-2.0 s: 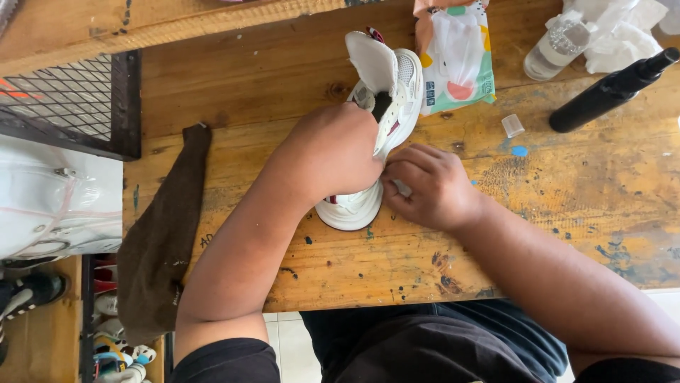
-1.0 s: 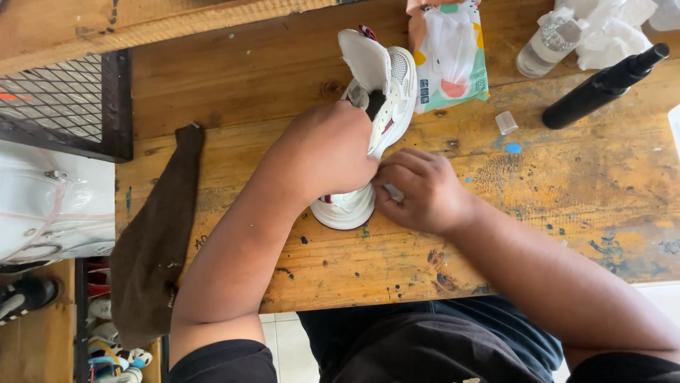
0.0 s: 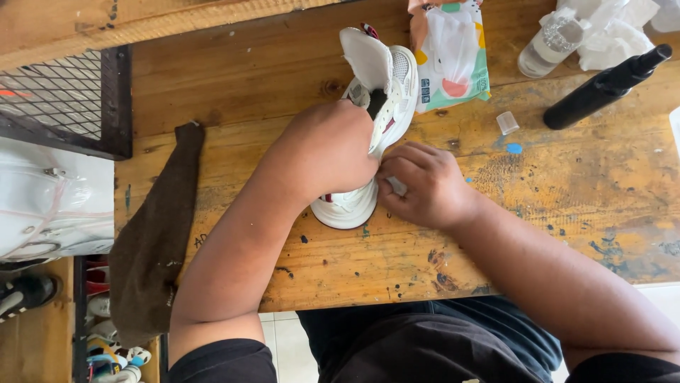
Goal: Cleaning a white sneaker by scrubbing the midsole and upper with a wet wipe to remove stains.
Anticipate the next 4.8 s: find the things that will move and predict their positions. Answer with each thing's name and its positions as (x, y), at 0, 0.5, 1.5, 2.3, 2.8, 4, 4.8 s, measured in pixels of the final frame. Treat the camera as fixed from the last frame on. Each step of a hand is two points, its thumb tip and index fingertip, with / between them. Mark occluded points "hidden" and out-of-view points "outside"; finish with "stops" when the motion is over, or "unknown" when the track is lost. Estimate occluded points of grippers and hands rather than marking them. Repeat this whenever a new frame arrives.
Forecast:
small crumpled white wet wipe: (396, 185) (396, 189) (400, 186) (394, 199) (408, 169) (389, 205) (389, 198)
left hand: (370, 157)/(353, 155) (371, 158)/(355, 157) (367, 157)/(355, 154) (370, 158)/(353, 156) (366, 154)/(350, 153) (357, 161)/(338, 160) (361, 163)/(340, 163)
right hand: (378, 176)/(380, 175) (377, 179)/(380, 178) (384, 178)/(386, 179) (374, 189)/(378, 190) (390, 166)/(393, 162) (368, 195)/(371, 196) (374, 182)/(379, 186)

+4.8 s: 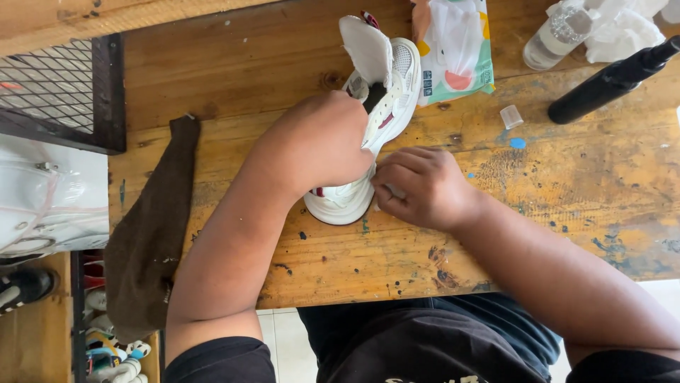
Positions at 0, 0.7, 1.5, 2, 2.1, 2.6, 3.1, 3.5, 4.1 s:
white sneaker with burgundy accents: (373, 131) (372, 131) (370, 131) (360, 131) (355, 133) (347, 129) (342, 131) stops
small crumpled white wet wipe: (389, 195) (389, 197) (384, 215) (410, 159) (408, 160) (403, 163) (384, 175) (368, 195) (355, 210)
left hand: (360, 159)/(339, 159) (359, 159)/(341, 157) (360, 157)/(341, 156) (343, 149)/(316, 160) (335, 144)/(307, 156) (326, 140)/(296, 146) (330, 148)/(296, 132) (327, 148)/(294, 129) (321, 147)/(295, 131)
right hand: (374, 179)/(378, 183) (368, 188)/(373, 189) (363, 199)/(367, 203) (396, 146)/(407, 145) (393, 148)/(404, 149) (391, 150)/(400, 154) (379, 163)/(377, 164) (363, 185)/(365, 182) (349, 197)/(354, 193)

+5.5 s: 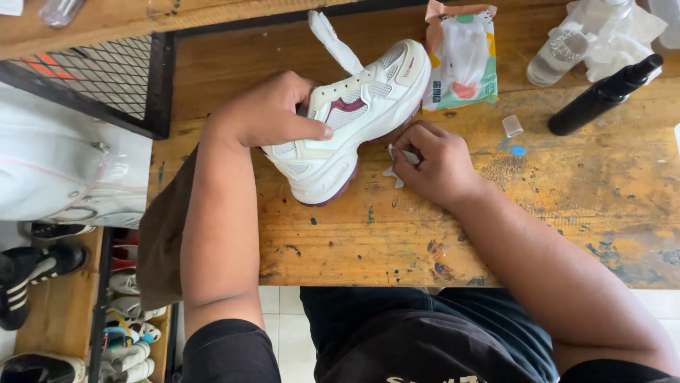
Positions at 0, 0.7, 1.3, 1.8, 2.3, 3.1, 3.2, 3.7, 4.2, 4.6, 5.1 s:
white sneaker with burgundy accents: (348, 122) (345, 142) (354, 155) stops
small crumpled white wet wipe: (402, 164) (396, 176) (383, 182) (377, 178) (371, 175) stops
left hand: (329, 135)/(328, 130) (327, 158)/(315, 161) (342, 167)/(334, 169) stops
right hand: (398, 154)/(401, 151) (389, 168)/(390, 165) (389, 171)/(393, 177) (372, 177)/(374, 182) (376, 173)/(376, 178) (375, 174)/(374, 174) (369, 183)/(368, 185) (374, 174)/(369, 175) (368, 187)/(365, 186) (365, 187)/(361, 188) (379, 174)/(374, 175)

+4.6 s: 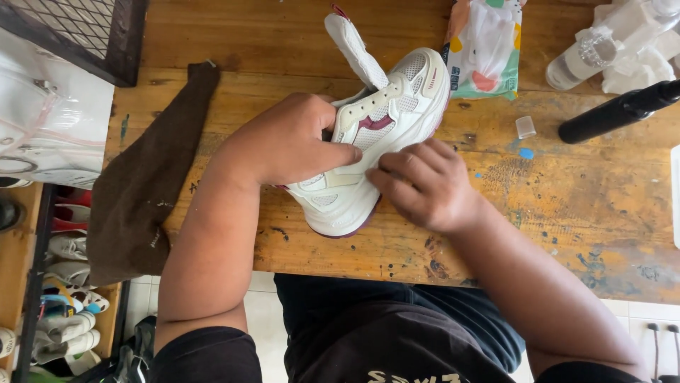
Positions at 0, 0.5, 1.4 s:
right hand: (379, 179)/(371, 179) (394, 164)/(386, 165) (393, 161)/(389, 160)

